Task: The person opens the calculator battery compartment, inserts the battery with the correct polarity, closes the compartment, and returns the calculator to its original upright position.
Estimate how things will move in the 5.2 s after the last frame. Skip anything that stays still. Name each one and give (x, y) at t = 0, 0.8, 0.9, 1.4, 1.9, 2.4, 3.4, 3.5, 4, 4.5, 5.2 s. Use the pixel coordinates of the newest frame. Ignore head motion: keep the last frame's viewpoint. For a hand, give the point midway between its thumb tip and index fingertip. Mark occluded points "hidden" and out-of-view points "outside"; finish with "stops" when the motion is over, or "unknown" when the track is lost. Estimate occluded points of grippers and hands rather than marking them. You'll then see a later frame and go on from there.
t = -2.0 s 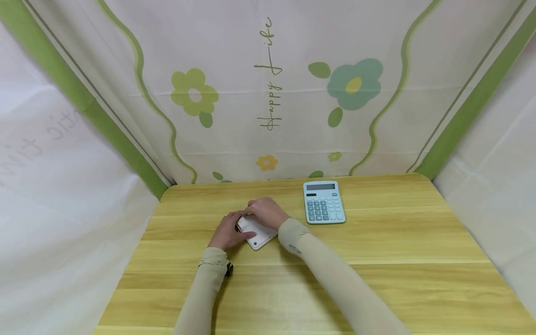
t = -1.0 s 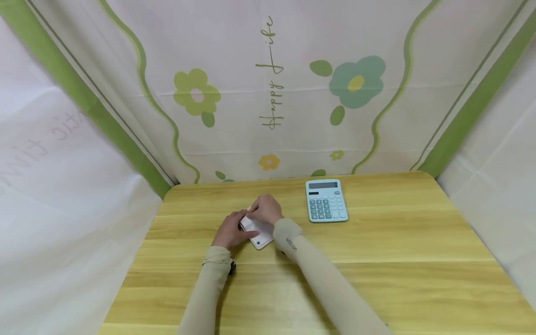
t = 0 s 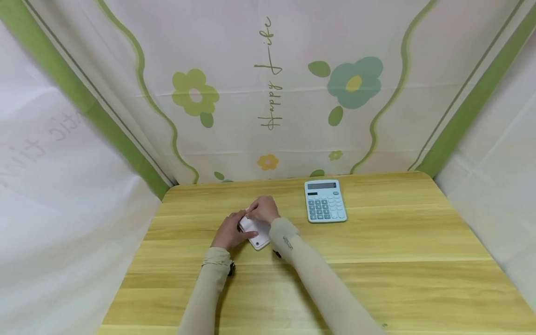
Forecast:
right hand: (246, 216) (246, 216) (246, 216) (245, 216) (247, 216) (255, 213) (254, 219) (255, 218) (257, 228) (258, 226) unknown

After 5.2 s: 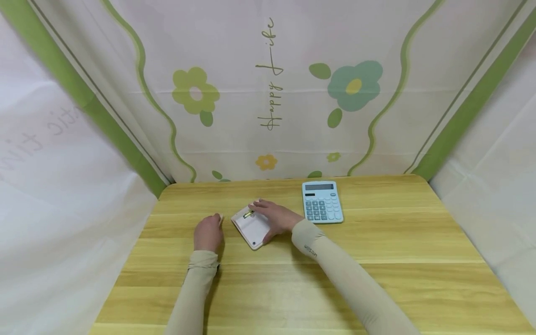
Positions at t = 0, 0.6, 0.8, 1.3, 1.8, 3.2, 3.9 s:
pale pink battery cover: (222, 220) (225, 207) (230, 206) (235, 207) (237, 209) (247, 207) (248, 210)
left hand: (217, 226) (225, 216) (228, 214) (234, 210) (233, 212) (237, 210) (239, 210)

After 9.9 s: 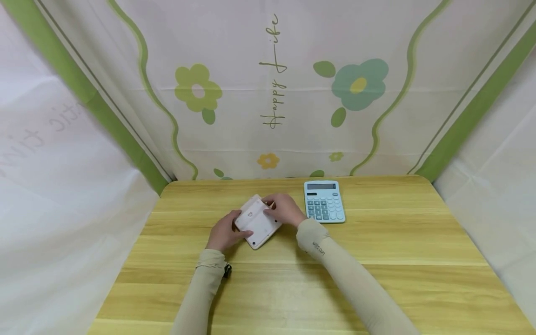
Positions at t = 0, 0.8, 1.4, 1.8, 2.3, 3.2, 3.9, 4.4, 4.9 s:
pink calculator: (257, 221) (246, 221) (236, 214) (230, 216) (237, 224) (241, 230) stops
left hand: (244, 224) (239, 221) (228, 210) (227, 210) (223, 219) (221, 232) (220, 235) (214, 230) (257, 218)
right hand: (262, 208) (243, 209) (233, 216) (228, 225) (235, 218) (256, 222) (257, 222) (262, 218) (319, 180)

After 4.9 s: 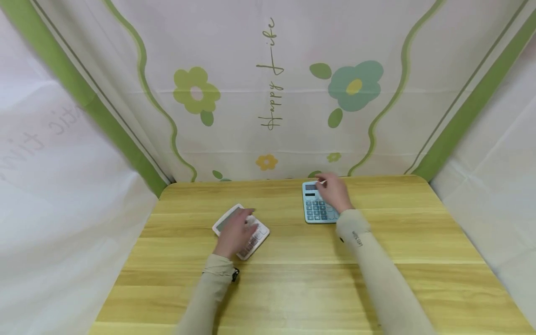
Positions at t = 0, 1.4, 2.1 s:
light blue calculator: (321, 202) (293, 209) (291, 210)
left hand: (255, 219) (284, 232) (281, 233)
right hand: (317, 180) (307, 194) (306, 195)

